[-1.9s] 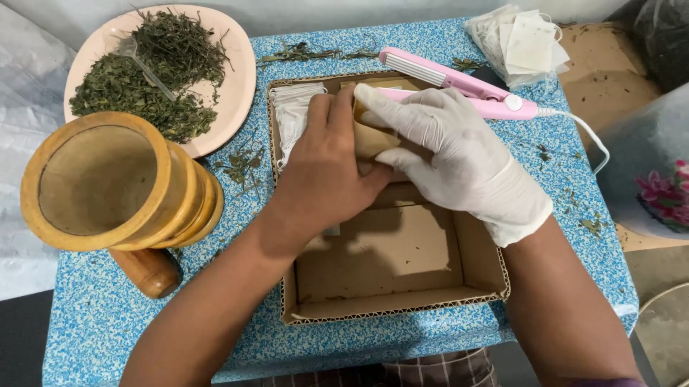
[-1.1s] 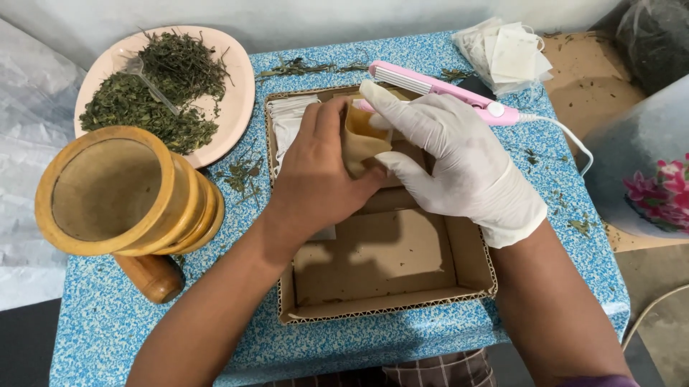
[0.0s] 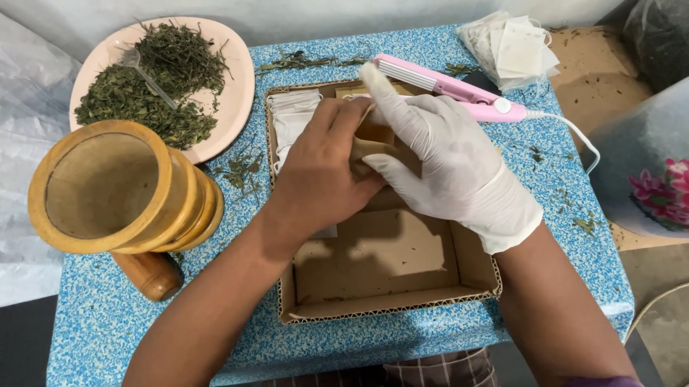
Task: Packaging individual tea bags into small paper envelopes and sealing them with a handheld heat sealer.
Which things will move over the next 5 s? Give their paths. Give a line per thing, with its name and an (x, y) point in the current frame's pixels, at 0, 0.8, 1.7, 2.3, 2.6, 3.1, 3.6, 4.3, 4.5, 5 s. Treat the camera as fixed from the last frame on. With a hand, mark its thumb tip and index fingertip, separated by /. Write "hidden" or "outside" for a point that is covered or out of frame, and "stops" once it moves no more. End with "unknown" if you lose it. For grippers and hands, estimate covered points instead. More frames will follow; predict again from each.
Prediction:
brown paper envelope: (369, 145) (367, 138) (385, 151) (386, 149) (387, 148) (390, 149) (388, 150) (385, 148) (379, 145) (377, 144)
left hand: (394, 166)/(375, 100) (396, 171)/(371, 103) (405, 193)/(393, 109) (389, 192)/(381, 108) (390, 193)/(376, 103) (406, 198)/(390, 105) (399, 192)/(385, 109) (398, 180)/(387, 108) (409, 180)/(378, 108) (413, 185)/(374, 97)
right hand: (373, 150)/(372, 75) (384, 139)/(376, 80) (391, 144)/(381, 67) (420, 140)/(378, 65) (411, 134)/(381, 60) (398, 126)/(384, 65) (409, 128)/(383, 64) (411, 123)/(392, 60) (406, 115)/(405, 64) (405, 117)/(394, 60)

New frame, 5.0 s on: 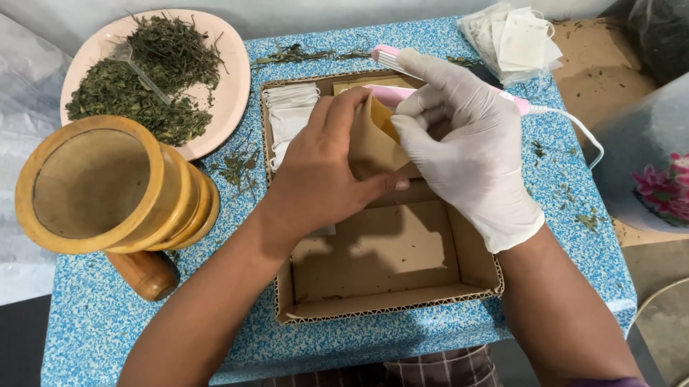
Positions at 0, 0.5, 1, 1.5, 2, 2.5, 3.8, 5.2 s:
brown paper envelope: (375, 140) (370, 139) (354, 124) (357, 122) (344, 119) (346, 121) (356, 129) (356, 144)
pink handheld heat sealer: (450, 87) (450, 87) (450, 87) (453, 92) (434, 90) (428, 89) stops
left hand: (412, 182)/(372, 91) (393, 159)/(366, 98) (385, 153)/(344, 89) (387, 154)/(351, 83) (375, 158)/(337, 79) (375, 159)/(346, 83) (378, 161)/(353, 88) (381, 178)/(363, 82)
right hand: (404, 111)/(392, 52) (402, 99)/(400, 62) (423, 102)/(431, 50) (419, 99)/(455, 78) (406, 108)/(414, 61) (415, 103)/(401, 49) (428, 188)/(382, 175) (461, 164)/(399, 132)

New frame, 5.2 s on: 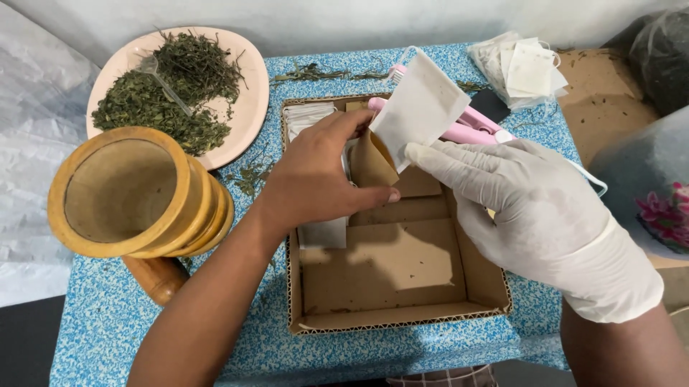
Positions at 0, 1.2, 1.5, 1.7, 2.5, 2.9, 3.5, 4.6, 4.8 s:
white tea bag: (419, 109) (415, 112) (412, 109) (411, 113) (389, 139) (391, 141) (392, 144) hidden hidden
left hand: (395, 195)/(381, 103) (400, 203)/(377, 117) (399, 202)/(378, 120) (401, 203)/(376, 119) (405, 200)/(378, 108) (401, 194)/(379, 115) (405, 195)/(379, 116) (392, 188)/(364, 119) (396, 190)/(363, 126)
right hand: (473, 185)/(417, 153) (461, 177)/(411, 152) (463, 165)/(411, 143) (458, 170)/(408, 151) (389, 168)/(379, 102) (386, 171)/(379, 108) (382, 156)/(376, 126) (379, 165)/(375, 104) (376, 172)/(373, 110)

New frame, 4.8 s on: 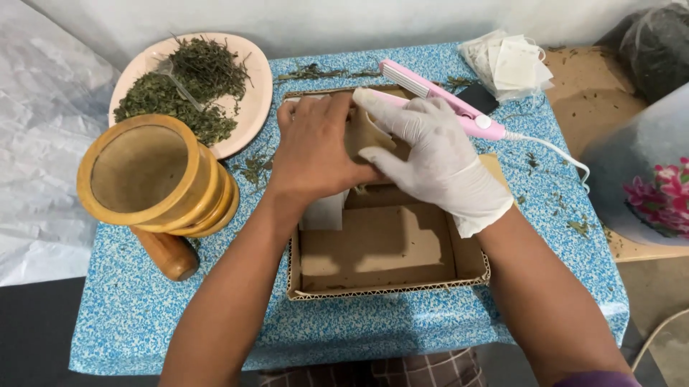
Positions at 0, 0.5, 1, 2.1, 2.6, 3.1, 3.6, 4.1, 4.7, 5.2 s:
brown paper envelope: (365, 134) (368, 141) (369, 134) (367, 137) (369, 137) (370, 137) (383, 118) (385, 117) (383, 114) (383, 120)
left hand: (386, 172)/(355, 114) (382, 175)/(357, 112) (384, 174)/(357, 118) (380, 175)/(368, 93) (391, 180)/(370, 103) (398, 181)/(366, 98) (362, 153)/(367, 85) (347, 133)/(373, 80) (369, 148)/(357, 86) (363, 152)/(361, 95)
right hand: (367, 155)/(361, 96) (373, 156)/(358, 99) (371, 147)/(374, 81) (371, 156)/(365, 98) (372, 143)/(395, 60) (376, 156)/(375, 78) (381, 132)/(425, 44) (395, 124)/(450, 35) (383, 130)/(448, 30) (389, 135)/(430, 38)

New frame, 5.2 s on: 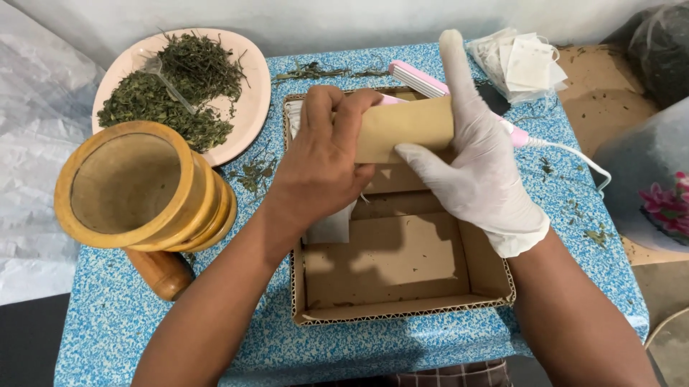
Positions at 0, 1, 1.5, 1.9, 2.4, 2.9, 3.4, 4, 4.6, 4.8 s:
brown paper envelope: (396, 129) (390, 125) (390, 124) (384, 125) (393, 138) (393, 147) stops
left hand: (372, 161)/(373, 101) (392, 169)/(362, 94) (408, 173)/(357, 85) (406, 172)/(363, 74) (413, 189)/(379, 86) (410, 210)/(381, 111) (406, 206)/(379, 111) (403, 204)/(375, 106) (399, 199)/(375, 109) (403, 195)/(374, 108)
right hand: (404, 146)/(454, 40) (403, 139)/(470, 36) (415, 125)/(475, 46) (410, 132)/(463, 53) (442, 105)/(470, 61) (436, 112)/(462, 60) (424, 115)/(452, 60) (418, 137)/(409, 76) (400, 147)/(403, 72) (391, 168)/(403, 86)

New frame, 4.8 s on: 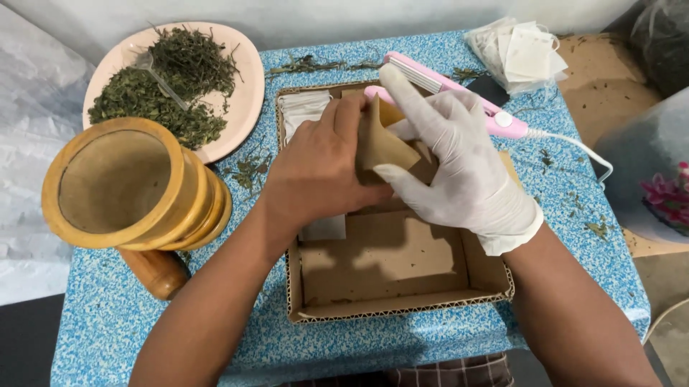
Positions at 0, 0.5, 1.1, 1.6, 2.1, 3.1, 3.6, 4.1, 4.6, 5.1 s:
brown paper envelope: (384, 140) (380, 134) (380, 130) (379, 143) (384, 147) (386, 148) (391, 153) (390, 128) (386, 148) (388, 150)
left hand: (399, 190)/(368, 100) (404, 184)/(366, 99) (400, 179)/(356, 95) (371, 133)/(370, 96) (373, 129)/(376, 132) (379, 134)/(379, 137) (371, 125)/(370, 142) (403, 165)/(372, 90) (375, 133)/(365, 132) (371, 133)/(363, 139)
right hand: (386, 162)/(395, 76) (393, 146)/(393, 79) (398, 124)/(427, 57) (407, 118)/(426, 61) (389, 139)/(395, 65) (402, 132)/(398, 90) (406, 124)/(399, 87) (416, 105)/(410, 57) (401, 132)/(393, 79) (405, 130)/(380, 91)

